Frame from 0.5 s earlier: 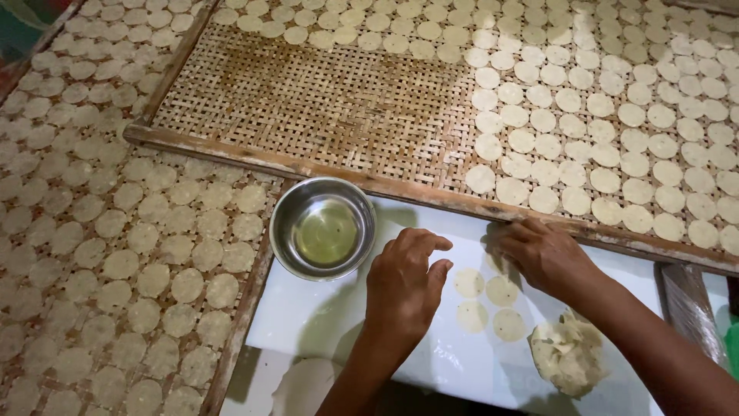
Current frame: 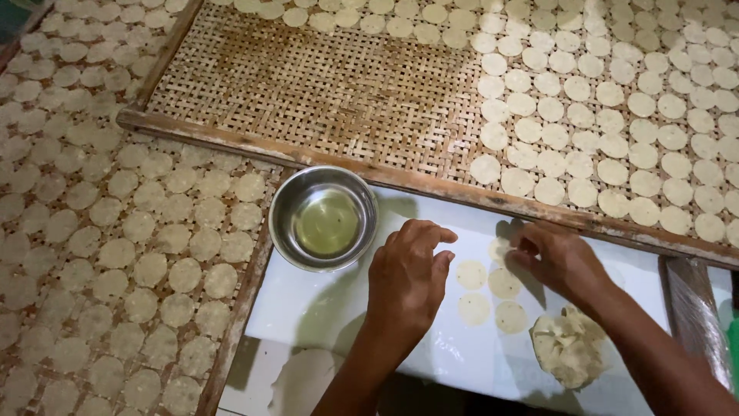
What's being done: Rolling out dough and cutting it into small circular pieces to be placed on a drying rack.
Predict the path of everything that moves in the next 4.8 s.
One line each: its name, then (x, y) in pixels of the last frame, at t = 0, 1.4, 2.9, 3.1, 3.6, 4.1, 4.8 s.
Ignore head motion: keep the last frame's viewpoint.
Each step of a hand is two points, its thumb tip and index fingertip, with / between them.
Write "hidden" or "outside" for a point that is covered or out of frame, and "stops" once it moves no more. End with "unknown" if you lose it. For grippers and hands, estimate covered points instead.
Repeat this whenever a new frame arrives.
thin round dough disc: (501, 251) (472, 181) (449, 162) stops
thin round dough disc: (471, 275) (471, 275) (471, 275) (471, 275) (461, 272) (479, 258) (436, 130)
left hand: (449, 256)/(450, 237) (438, 249)/(439, 229) (434, 242)/(437, 223) (436, 243)/(438, 224) (436, 244)/(439, 224) stops
right hand: (512, 256)/(518, 248) (484, 174)/(487, 166) (485, 186)/(479, 181) (487, 252)/(481, 243) (464, 278)/(474, 262) (491, 256)/(488, 245) (456, 117)/(457, 111)

